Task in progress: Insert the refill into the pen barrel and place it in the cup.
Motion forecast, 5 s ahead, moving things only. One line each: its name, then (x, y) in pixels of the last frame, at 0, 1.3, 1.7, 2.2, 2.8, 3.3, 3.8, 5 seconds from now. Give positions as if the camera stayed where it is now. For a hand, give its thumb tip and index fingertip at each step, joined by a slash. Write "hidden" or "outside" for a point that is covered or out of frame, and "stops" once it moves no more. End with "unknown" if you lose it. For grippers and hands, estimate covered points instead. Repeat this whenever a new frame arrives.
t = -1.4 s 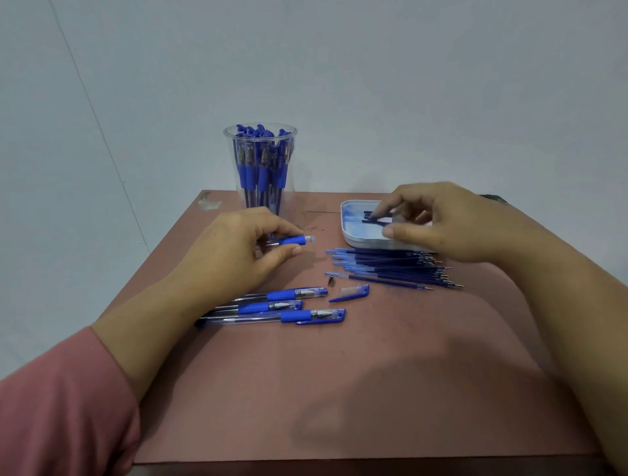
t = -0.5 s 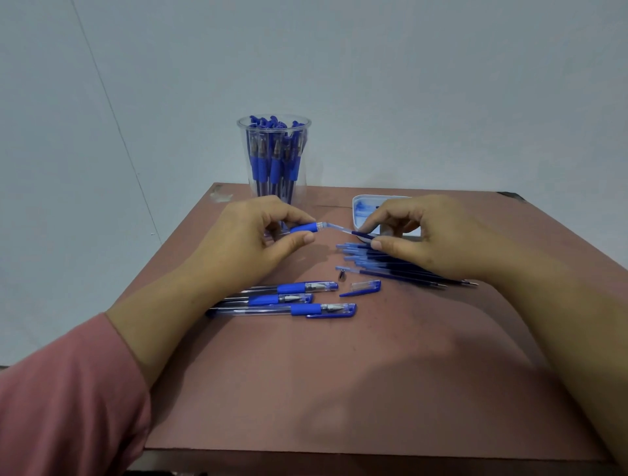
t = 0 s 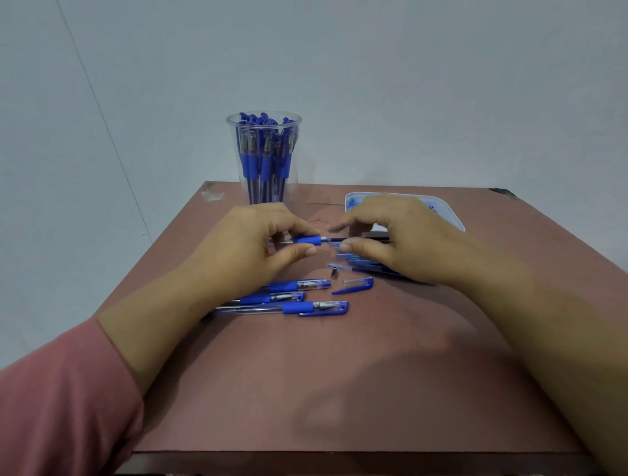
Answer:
blue gel pen barrel: (298, 240) (285, 233) (289, 234) (295, 236) (295, 237) (291, 235) (288, 232) (347, 220)
blue ink refill: (339, 239) (322, 230) (323, 232) hidden hidden hidden hidden hidden
clear pen cap with blue clip: (356, 286) (356, 286) (356, 286) (356, 286) (356, 286) (356, 286) (361, 233) (393, 198)
small metal pen tip cone: (335, 274) (332, 271) (336, 231) (326, 234) (328, 234) (330, 232) (328, 228) hidden
left hand: (315, 249)/(319, 234) (305, 238)/(309, 225) (310, 240)/(316, 228) (320, 243)/(325, 229) (319, 242)/(323, 228) (315, 241)/(318, 228) (303, 238)/(314, 221) (320, 331)/(298, 234)
right hand: (339, 244)/(324, 229) (327, 272)/(320, 266) (335, 235)/(334, 228) (327, 228)/(324, 228) (329, 229)/(327, 240) (336, 249)/(336, 230) (359, 233)/(358, 233) (383, 198)/(380, 197)

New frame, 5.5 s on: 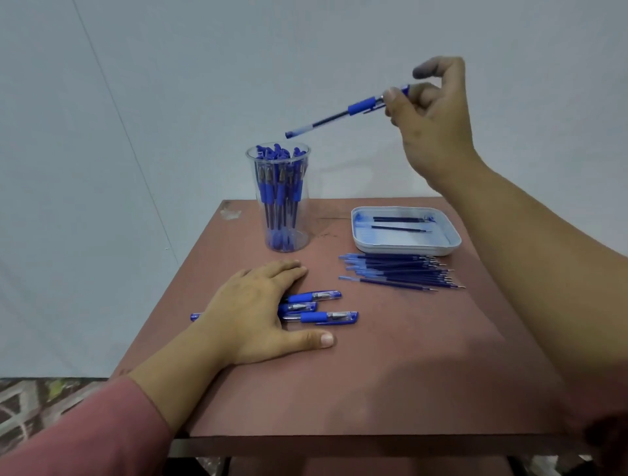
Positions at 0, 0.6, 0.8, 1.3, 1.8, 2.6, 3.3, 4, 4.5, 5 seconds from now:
blue gel pen barrel: (346, 113) (285, 195) hidden hidden hidden hidden hidden hidden hidden hidden
blue gel pen barrel: (298, 297) (298, 297) (298, 297) (309, 277) (318, 248) (301, 250) (310, 252) stops
clear pen cap with blue clip: (327, 294) (327, 294) (327, 294) (338, 272) (351, 245) (346, 286) (350, 292) stops
left hand: (329, 339)/(310, 260) (326, 335)/(310, 261) (326, 333)/(310, 261) (330, 306)/(312, 258) (341, 255)/(341, 239) (313, 257)/(324, 239) (328, 261)/(337, 245) (328, 258)/(335, 241) (327, 259)/(336, 240) (323, 259)/(330, 240)
right hand: (389, 92)/(413, 78) (295, 147)/(287, 150) (325, 211)/(322, 200) (336, 274)/(335, 270) (348, 247)/(343, 233) (348, 284)/(339, 277) (335, 259)/(335, 249) (337, 259)/(330, 240) (336, 246)/(331, 244) (336, 254)/(334, 248)

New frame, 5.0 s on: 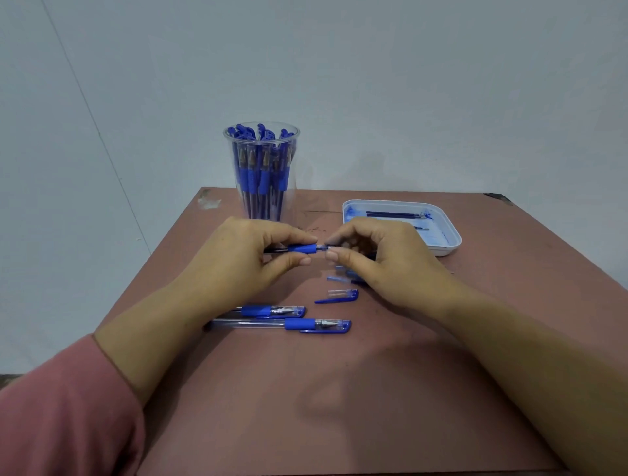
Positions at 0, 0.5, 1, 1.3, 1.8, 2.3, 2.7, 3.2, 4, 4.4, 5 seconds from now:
blue gel pen barrel: (291, 248) (278, 242) (289, 247) (288, 245) (291, 247) (286, 245) (278, 242) (281, 245) (283, 242) (280, 237) (279, 244)
blue ink refill: hidden (315, 241) (329, 246) (331, 244) (345, 246) (368, 243) (390, 252) hidden hidden hidden hidden
blue ink refill: (399, 226) (399, 226) (399, 226) (399, 226) (399, 226) (399, 226) (399, 226) (391, 225) (392, 222) (365, 238) (364, 247)
small metal pen tip cone: (328, 247) (324, 282) stops
left hand: (311, 258)/(319, 237) (294, 251)/(302, 230) (306, 257)/(316, 235) (305, 255)/(314, 233) (310, 258)/(319, 237) (307, 254)/(313, 237) (295, 251)/(298, 237) (295, 252)/(302, 241) (297, 248)/(307, 235) (295, 242)/(301, 230) (294, 249)/(302, 236)
right hand: (325, 253)/(323, 246) (323, 275)/(311, 280) (319, 252)/(312, 239) (343, 249)/(336, 237) (332, 252)/(317, 237) (350, 246)/(340, 240) (370, 256)/(368, 256) (391, 221)/(383, 216) (381, 232)/(373, 222) (362, 247)/(352, 238) (361, 249)/(349, 243)

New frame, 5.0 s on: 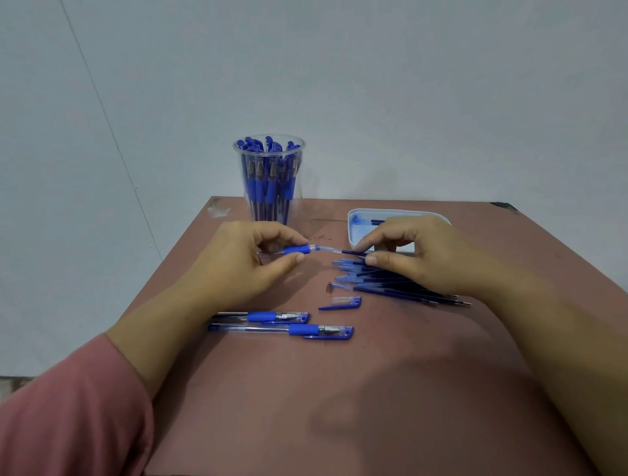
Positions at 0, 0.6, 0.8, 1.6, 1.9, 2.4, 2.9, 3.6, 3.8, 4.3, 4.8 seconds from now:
blue gel pen barrel: (285, 251) (297, 259) (296, 256) (289, 252) (286, 250) (287, 251) (294, 254) (295, 254) (296, 255) (293, 257) (285, 250)
blue ink refill: (360, 254) (344, 257) (343, 253) (324, 248) (321, 247) (326, 245) hidden hidden hidden hidden hidden
clear pen cap with blue clip: (343, 303) (343, 303) (343, 303) (343, 303) (343, 303) (343, 303) (343, 303) (343, 303) (343, 303) (343, 303) (351, 254)
small metal pen tip cone: (330, 288) (330, 288) (330, 288) (330, 288) (329, 285) (337, 241) (329, 250) (334, 250) (329, 252) (330, 256) (322, 245)
left hand: (299, 256)/(307, 244) (313, 264)/(322, 251) (312, 262)/(321, 246) (302, 258)/(311, 243) (300, 256)/(309, 242) (300, 256)/(309, 242) (312, 261)/(319, 244) (312, 262)/(320, 244) (315, 262)/(321, 245) (311, 264)/(318, 249) (298, 255)/(308, 241)
right hand: (364, 257)/(352, 251) (349, 265)/(335, 253) (361, 255)/(356, 244) (343, 263)/(330, 250) (321, 287)/(312, 275) (341, 244)/(336, 241) (324, 252)/(321, 244) (327, 258)/(322, 241) (326, 250)/(323, 251) (324, 264)/(323, 248) (345, 259)/(346, 252)

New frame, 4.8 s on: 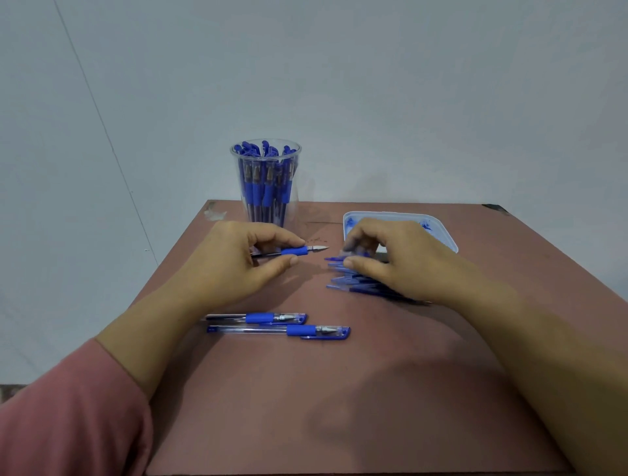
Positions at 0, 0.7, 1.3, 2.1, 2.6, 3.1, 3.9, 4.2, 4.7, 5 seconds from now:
blue gel pen barrel: (283, 252) (296, 261) (318, 247) (293, 137) (277, 193) hidden hidden hidden hidden hidden
blue gel pen barrel: (278, 330) (278, 330) (278, 330) (278, 330) (278, 330) (282, 331) (310, 264) (309, 257) (294, 259) (298, 260)
clear pen cap with blue clip: (347, 255) (336, 256) (364, 240) (324, 98) (283, 151) hidden hidden hidden hidden hidden
clear pen cap with blue clip: (333, 333) (333, 333) (333, 333) (333, 333) (333, 333) (330, 329) (353, 262) (349, 254) (363, 250) (335, 313)
left hand: (295, 257)/(305, 243) (310, 265)/(318, 250) (304, 305)/(287, 242) (298, 339)/(284, 270) (297, 337)/(284, 271) (298, 340)/(285, 270) (326, 271)/(334, 257) (333, 263)/(337, 246) (308, 259)/(325, 250) (308, 261)/(318, 245)
right hand: (341, 261)/(342, 254) (321, 257)/(317, 251) (351, 240)/(348, 239) (322, 96)/(334, 79) (291, 165)/(282, 148) (315, 335)/(318, 322) (344, 265)/(345, 258) (345, 254)/(345, 246) (367, 246)/(368, 242) (336, 308)/(338, 302)

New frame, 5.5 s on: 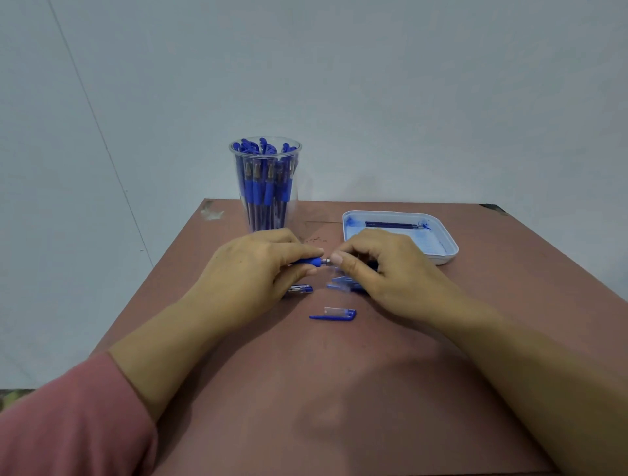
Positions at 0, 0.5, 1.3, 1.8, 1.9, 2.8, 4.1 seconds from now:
blue gel pen barrel: (307, 262) (306, 260) (302, 257) (300, 254) (297, 253) (302, 260) (296, 258)
blue ink refill: hidden hidden hidden hidden (326, 252) (334, 259) (371, 260)
small metal pen tip cone: (328, 262) (329, 260) (330, 257) (339, 252) (346, 250) (332, 297) (332, 297)
right hand: (331, 255)/(329, 264) (330, 256)/(331, 263) (328, 261)/(323, 255) (334, 256)/(331, 250) (342, 253)/(337, 248) (337, 262)/(332, 254) (385, 257)/(384, 258)

